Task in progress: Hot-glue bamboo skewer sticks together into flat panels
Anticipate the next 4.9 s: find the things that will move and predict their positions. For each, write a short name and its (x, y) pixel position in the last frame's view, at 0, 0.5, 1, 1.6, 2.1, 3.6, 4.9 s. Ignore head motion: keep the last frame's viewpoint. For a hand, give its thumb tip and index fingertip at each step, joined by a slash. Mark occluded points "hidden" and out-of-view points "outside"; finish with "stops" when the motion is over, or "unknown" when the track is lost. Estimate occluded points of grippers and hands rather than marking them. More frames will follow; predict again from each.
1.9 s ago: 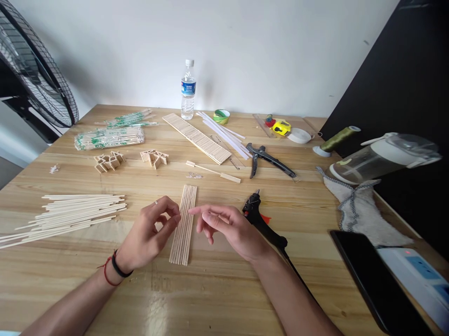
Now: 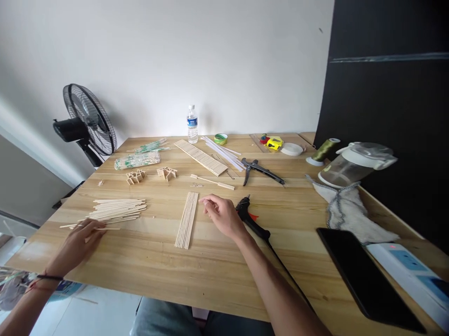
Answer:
single bamboo skewer: (95, 230) (135, 224) (199, 229) (200, 226) (196, 240) (196, 245) (196, 246)
left hand: (108, 228)/(106, 231) (140, 223)/(137, 229) (192, 207)/(192, 204) (192, 222)/(198, 199) (192, 236)/(198, 205) (195, 232)/(196, 209) (195, 232)/(196, 209)
right hand: (204, 201)/(198, 205) (190, 216)/(185, 212) (201, 196)/(203, 210) (200, 202)/(207, 211) (193, 214)/(197, 210) (198, 236)/(188, 209) (198, 239)/(186, 206)

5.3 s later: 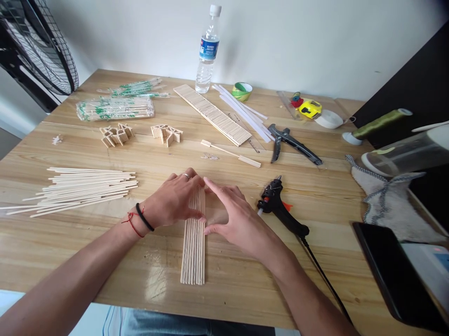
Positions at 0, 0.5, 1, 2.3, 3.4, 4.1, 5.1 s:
narrow panel of long bamboo skewers: (194, 234) (194, 234) (194, 234) (190, 240) (171, 272) (173, 218) (173, 207)
single bamboo skewer: (204, 235) (205, 235) (204, 235) (212, 223) stops
black hot glue gun: (277, 203) (277, 203) (277, 203) (277, 203) (284, 195) (254, 191) (242, 228)
left hand: (202, 218)/(204, 191) (202, 216)/(204, 190) (202, 216)/(203, 190) (195, 223)/(202, 191) (191, 213)/(189, 195) (181, 181)/(178, 180) (178, 172)/(178, 173)
right hand: (205, 228)/(200, 174) (205, 228)/(199, 179) (205, 229)/(198, 181) (286, 178)/(280, 175) (268, 204)/(270, 207) (250, 197)/(241, 209) (243, 242)/(239, 245)

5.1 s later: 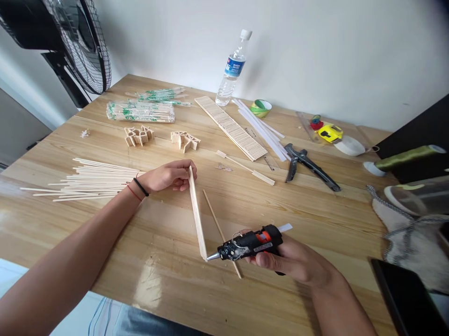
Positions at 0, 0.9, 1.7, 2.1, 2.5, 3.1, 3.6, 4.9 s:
narrow panel of long bamboo skewers: (197, 212) (197, 213) (198, 219) (198, 220) (199, 222) (200, 224) (200, 228) (201, 232)
left hand: (193, 178)/(193, 179) (194, 179)/(193, 179) (196, 182)/(194, 184) (197, 184)/(194, 186) (198, 184)/(195, 187) (198, 185)/(196, 190) (200, 188)/(198, 192) (202, 191)/(198, 194)
right hand: (256, 258)/(247, 260) (251, 255)/(246, 259) (250, 254)/(246, 258) (250, 254)/(242, 257) (250, 253)/(243, 256) (250, 252)/(243, 254) (248, 251)/(243, 254) (247, 248)/(242, 252)

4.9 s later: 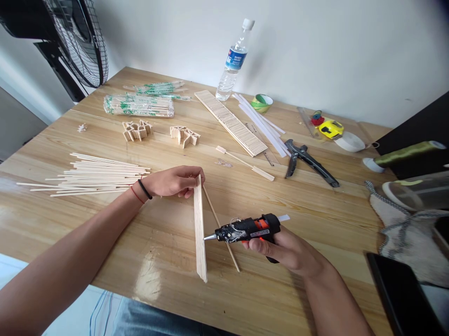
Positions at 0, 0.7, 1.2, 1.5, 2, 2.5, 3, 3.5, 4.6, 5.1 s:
narrow panel of long bamboo skewers: (200, 227) (200, 228) (200, 229) (200, 229) (200, 231) (200, 234) (200, 237) (200, 240) (201, 249) (201, 250)
black hot glue gun: (250, 230) (250, 230) (250, 229) (250, 227) (251, 225) (251, 224) (252, 222) (252, 220) stops
left hand: (201, 186)/(198, 190) (201, 187)/(198, 191) (201, 187)/(199, 192) (201, 187)/(198, 191) (202, 189)/(197, 193) (202, 191)/(198, 195) (204, 194)/(199, 197) (205, 197)/(200, 200) (205, 204)/(204, 207) (205, 205)/(204, 207)
right hand: (246, 242)/(241, 246) (248, 243)/(239, 246) (247, 242)/(233, 242) (247, 240)/(233, 240) (248, 237)/(232, 237) (248, 235)/(230, 232) (247, 233)/(238, 236) (246, 230)/(243, 236) (247, 228)/(244, 234) (251, 228)/(245, 234)

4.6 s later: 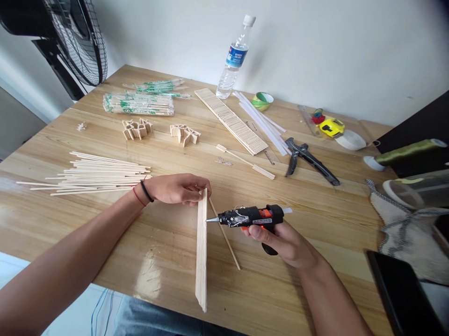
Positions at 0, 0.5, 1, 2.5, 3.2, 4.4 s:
narrow panel of long bamboo skewers: (201, 247) (202, 248) (201, 249) (201, 251) (202, 255) (203, 258)
black hot glue gun: (253, 217) (255, 218) (253, 219) (254, 213) (256, 209) (257, 208)
right hand: (248, 226)/(244, 233) (252, 226)/(246, 233) (250, 228)/(247, 237) (248, 221)/(244, 228) (249, 216)/(248, 226) (251, 212)/(248, 226)

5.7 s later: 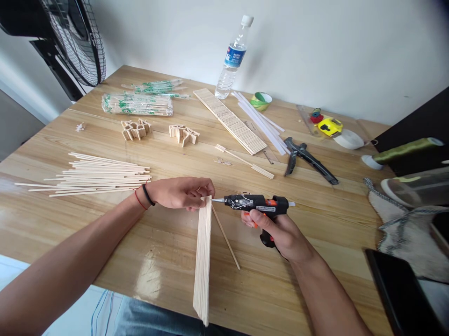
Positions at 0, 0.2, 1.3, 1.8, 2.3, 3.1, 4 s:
narrow panel of long bamboo skewers: (203, 258) (203, 258) (202, 258) (201, 252) (197, 234) (199, 237) (199, 237)
single bamboo skewer: (222, 228) (222, 228) (222, 228) (222, 228) (215, 217) (206, 230) (204, 230)
black hot glue gun: (257, 204) (258, 205) (285, 188) (261, 197) stops
left hand: (209, 210)/(209, 202) (209, 210)/(207, 200) (207, 210)/(205, 199) (200, 210)/(197, 199) (193, 197)/(188, 190) (190, 197)/(187, 190) (184, 195)/(186, 191)
right hand: (250, 210)/(251, 223) (249, 209)/(251, 223) (272, 192)/(262, 199) (262, 215)/(261, 213) (229, 241)/(230, 251) (225, 281)/(218, 273) (212, 279)/(218, 273)

